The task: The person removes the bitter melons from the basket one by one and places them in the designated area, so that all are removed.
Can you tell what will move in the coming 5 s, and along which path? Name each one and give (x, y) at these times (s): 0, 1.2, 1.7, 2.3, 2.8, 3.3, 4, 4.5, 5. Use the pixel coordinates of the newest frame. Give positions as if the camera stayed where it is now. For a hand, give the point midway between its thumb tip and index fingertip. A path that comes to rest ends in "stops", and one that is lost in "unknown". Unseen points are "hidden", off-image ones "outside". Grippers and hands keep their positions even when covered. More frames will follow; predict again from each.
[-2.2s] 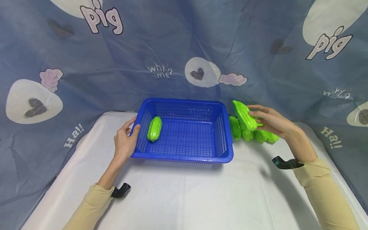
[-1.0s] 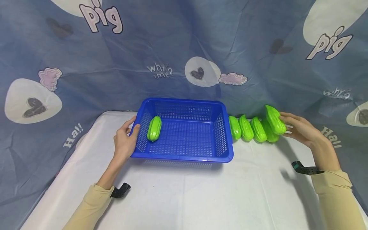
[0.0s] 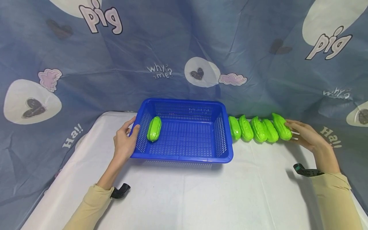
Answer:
right hand: (282, 121) (279, 125) (280, 123) (275, 112) (254, 108) (229, 108) (200, 105) (182, 106) (169, 111)

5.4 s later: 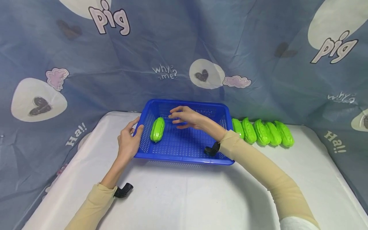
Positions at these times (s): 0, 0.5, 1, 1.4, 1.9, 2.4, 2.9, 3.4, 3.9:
green toy bitter melon: (158, 129) (158, 129) (158, 129) (158, 129) (160, 130) (159, 125) (161, 116) (177, 109) (204, 111)
right hand: (167, 114) (159, 122) (157, 123) (157, 123) (155, 128) (155, 123) (158, 111) (176, 101) (204, 104)

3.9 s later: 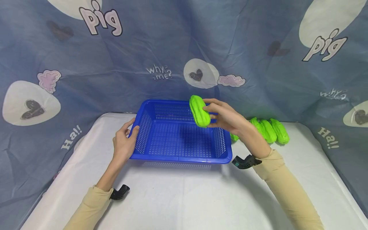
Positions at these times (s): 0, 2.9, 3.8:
green toy bitter melon: (200, 111) (292, 132) (291, 132)
right hand: (199, 104) (292, 128) (295, 124)

